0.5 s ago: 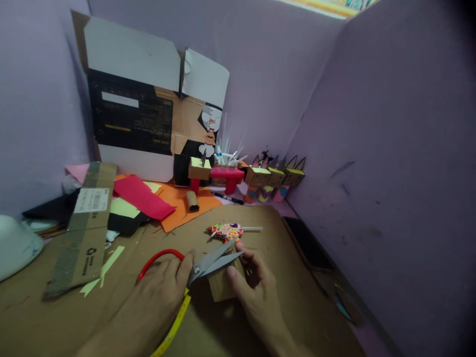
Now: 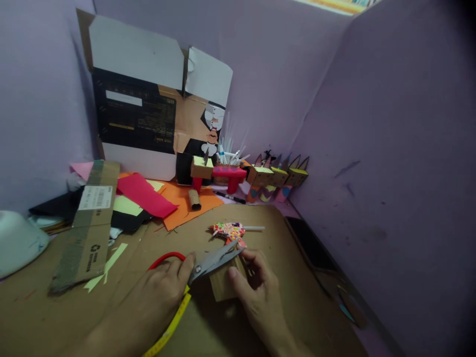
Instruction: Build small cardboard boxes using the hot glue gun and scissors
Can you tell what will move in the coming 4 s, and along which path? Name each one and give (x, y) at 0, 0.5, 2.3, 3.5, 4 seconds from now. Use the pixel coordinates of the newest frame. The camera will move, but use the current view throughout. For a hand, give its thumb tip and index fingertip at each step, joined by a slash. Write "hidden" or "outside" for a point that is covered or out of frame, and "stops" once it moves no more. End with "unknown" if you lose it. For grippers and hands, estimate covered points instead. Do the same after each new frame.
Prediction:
red and yellow handled scissors: (189, 276) (190, 275) (154, 246) (141, 255) (141, 255)
small plain cardboard box: (227, 278) (225, 278) (215, 272) (210, 271) (211, 272)
left hand: (161, 280)/(194, 259) (167, 282)/(193, 260) (166, 250)/(165, 222) (209, 289)/(213, 253) (201, 291)/(208, 246)
right hand: (232, 269)/(234, 254) (232, 270)/(234, 257) (226, 284)/(228, 262) (212, 285)/(204, 290) (232, 281)/(229, 242)

